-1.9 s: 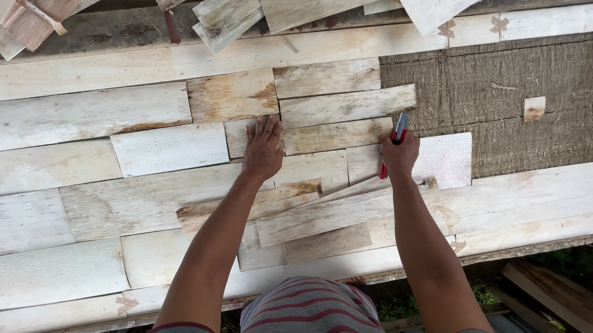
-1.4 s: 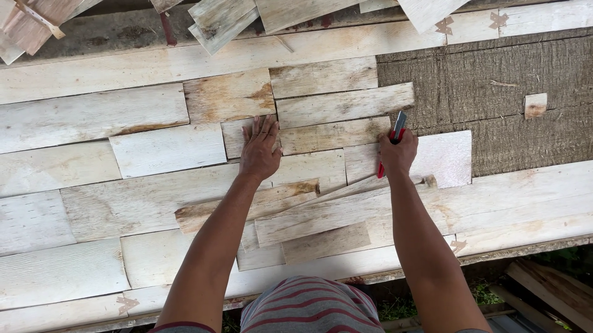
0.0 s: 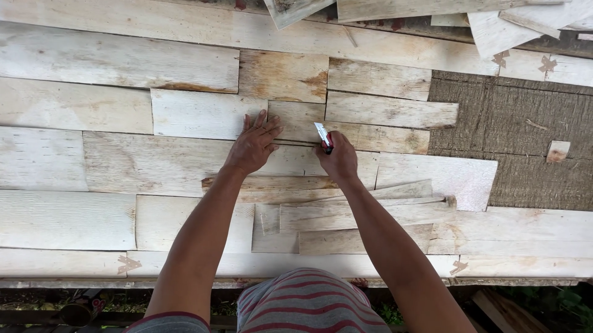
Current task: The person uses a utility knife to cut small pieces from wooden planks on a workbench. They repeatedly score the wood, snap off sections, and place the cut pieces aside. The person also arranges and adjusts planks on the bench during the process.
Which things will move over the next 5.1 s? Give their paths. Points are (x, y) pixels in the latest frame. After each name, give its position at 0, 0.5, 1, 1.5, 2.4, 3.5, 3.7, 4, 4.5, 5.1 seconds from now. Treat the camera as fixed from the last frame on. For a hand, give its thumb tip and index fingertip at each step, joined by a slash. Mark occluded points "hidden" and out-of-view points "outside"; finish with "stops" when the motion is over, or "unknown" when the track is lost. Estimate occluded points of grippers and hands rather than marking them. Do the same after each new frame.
red utility knife: (326, 141) (329, 140) (318, 136) (271, 136) (274, 135) (275, 136) (272, 137) (280, 134) (337, 122) (333, 119)
left hand: (279, 147)/(283, 128) (279, 145)/(283, 126) (243, 124)/(236, 99) (247, 123)/(235, 94) (244, 123)/(234, 97) (246, 129)/(233, 99) (246, 129)/(233, 99) (247, 122)/(235, 98) (269, 123)/(266, 110) (273, 128)/(271, 115)
right hand: (317, 150)/(328, 142) (318, 147)/(327, 145) (306, 143)/(316, 140) (262, 140)/(269, 137) (264, 138)/(270, 130) (262, 138)/(267, 130) (259, 141)/(264, 135) (266, 138)/(274, 134) (326, 122)/(334, 119) (322, 121)/(329, 116)

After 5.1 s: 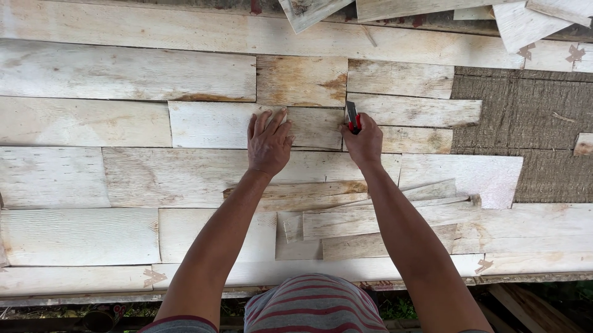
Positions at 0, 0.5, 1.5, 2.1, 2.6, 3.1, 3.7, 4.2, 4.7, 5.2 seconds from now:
red utility knife: (354, 124) (357, 125) (354, 138) (351, 134) (354, 135) (342, 88) (343, 88) (333, 89) (314, 101) (312, 101)
left hand: (293, 136)/(290, 123) (294, 136)/(294, 116) (301, 148)/(296, 115) (299, 146)/(297, 116) (299, 140)/(296, 118) (299, 139)/(295, 118) (300, 138)/(296, 118) (301, 138)/(296, 116) (298, 140)/(297, 116) (290, 135)/(293, 114)
right hand: (343, 126)/(350, 121) (344, 133)/(353, 126) (341, 150)/(353, 136) (338, 150)/(353, 136) (338, 149)/(356, 136) (329, 92)/(342, 61) (328, 93)/(341, 66) (327, 94)/(331, 70) (299, 105)/(302, 79) (298, 106)/(301, 79)

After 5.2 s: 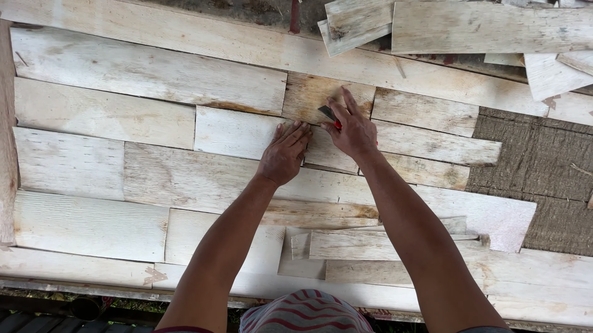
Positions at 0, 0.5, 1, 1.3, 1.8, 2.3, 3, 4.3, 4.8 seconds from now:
red utility knife: (335, 121) (334, 124) (347, 135) (348, 136) (348, 134) (347, 135) (341, 126) (380, 170) (370, 176)
left hand: (308, 150)/(314, 131) (311, 154)/(315, 134) (311, 155)/(316, 134) (311, 154)/(316, 133) (310, 156)/(316, 133) (310, 155)/(316, 133) (310, 155)/(311, 128) (336, 154)/(330, 113) (339, 153)/(335, 116)
right hand: (321, 125)/(327, 99) (325, 124)/(328, 110) (319, 130)/(324, 126) (320, 130)/(325, 128) (320, 130)/(324, 129) (320, 130)/(324, 129) (325, 124)/(333, 118) (364, 165)/(367, 162) (360, 164)/(362, 156)

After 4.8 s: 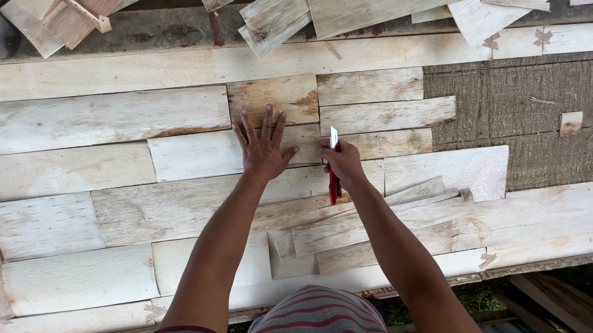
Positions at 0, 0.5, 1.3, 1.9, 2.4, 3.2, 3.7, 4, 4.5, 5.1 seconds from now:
red utility knife: (334, 162) (334, 162) (337, 167) (339, 169) (355, 168) (361, 166) (359, 168) (359, 167) (347, 178) (339, 182)
left hand: (297, 147)/(284, 113) (298, 148)/(284, 113) (299, 150)/(283, 113) (300, 152)/(279, 113) (286, 156)/(280, 124) (287, 158)/(280, 125) (285, 159)/(279, 124) (285, 159)/(278, 126) (288, 166)/(284, 136) (278, 165)/(273, 131)
right hand: (320, 153)/(322, 144) (320, 154)/(322, 138) (322, 158)/(323, 144) (322, 158)/(322, 140) (336, 165)/(335, 162) (340, 166)/(334, 161) (337, 163)/(336, 160) (337, 160)/(334, 159) (324, 175)/(323, 169) (321, 178)/(314, 166)

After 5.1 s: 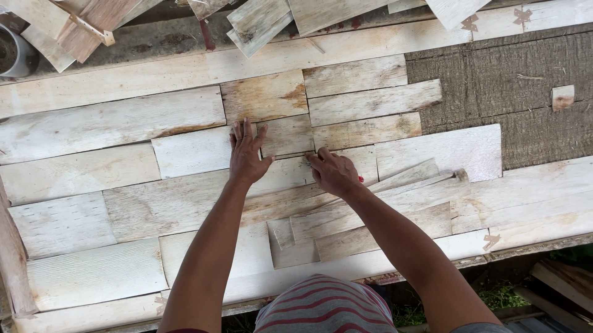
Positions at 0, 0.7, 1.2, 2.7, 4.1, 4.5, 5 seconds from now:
red utility knife: (333, 169) (351, 191) (374, 242) (460, 232) (493, 228) (535, 195) outside
long pale veneer strip with a knot at one end: (378, 207) (378, 207) (378, 207) (454, 200) (504, 207) (518, 180) (483, 192)
left hand: (273, 158)/(267, 125) (287, 194)/(284, 179) (312, 238)/(316, 216) (375, 238)/(376, 233) (381, 206)/(380, 196) (418, 191)/(418, 176) (433, 162)/(436, 145)
right hand: (314, 166)/(307, 156) (343, 198)/(349, 176) (361, 241)/(369, 215) (457, 209)/(463, 208) (498, 195)/(499, 188) (546, 159)/(544, 157) (590, 117)/(590, 103)

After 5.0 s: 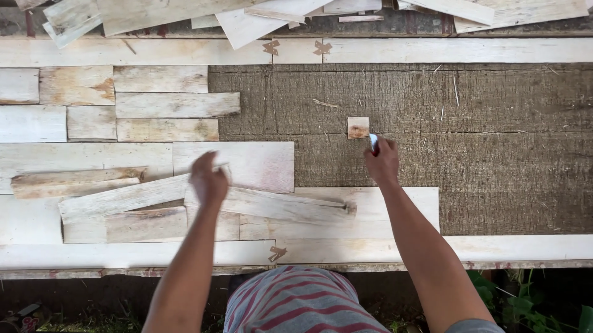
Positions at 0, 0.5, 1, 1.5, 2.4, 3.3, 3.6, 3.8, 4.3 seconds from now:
red utility knife: (375, 148) (371, 131) (369, 123) (344, 155) (304, 40) (305, 218) (310, 204) (322, 176) (331, 128)
long pale veneer strip with a knot at one end: (273, 205) (273, 205) (273, 205) (273, 205) (273, 205) (273, 204) (280, 194) (294, 167) (307, 126)
small square veneer offcut with a brown stain: (358, 128) (354, 129) (354, 128) (324, 134) outside hidden hidden hidden hidden
thin wood splinter: (325, 104) (326, 105) (327, 113) (310, 136) (265, 102) (211, 178) (195, 200) (204, 177) hidden
left hand: (218, 168)/(215, 153) (324, 124)/(329, 102) (324, 111)/(325, 113) (310, 131)/(308, 131) (266, 98)/(262, 93) (197, 209)/(186, 194) (192, 200)/(187, 191) (202, 177)/(201, 167) (217, 143)/(214, 125)
right hand: (368, 151)/(374, 138) (355, 129)/(364, 123) (358, 125)/(367, 116) (329, 134)/(334, 128) outside/(302, 2) (287, 230)/(287, 195) (300, 213)/(298, 185) (312, 184)/(311, 156) (326, 137)/(324, 111)

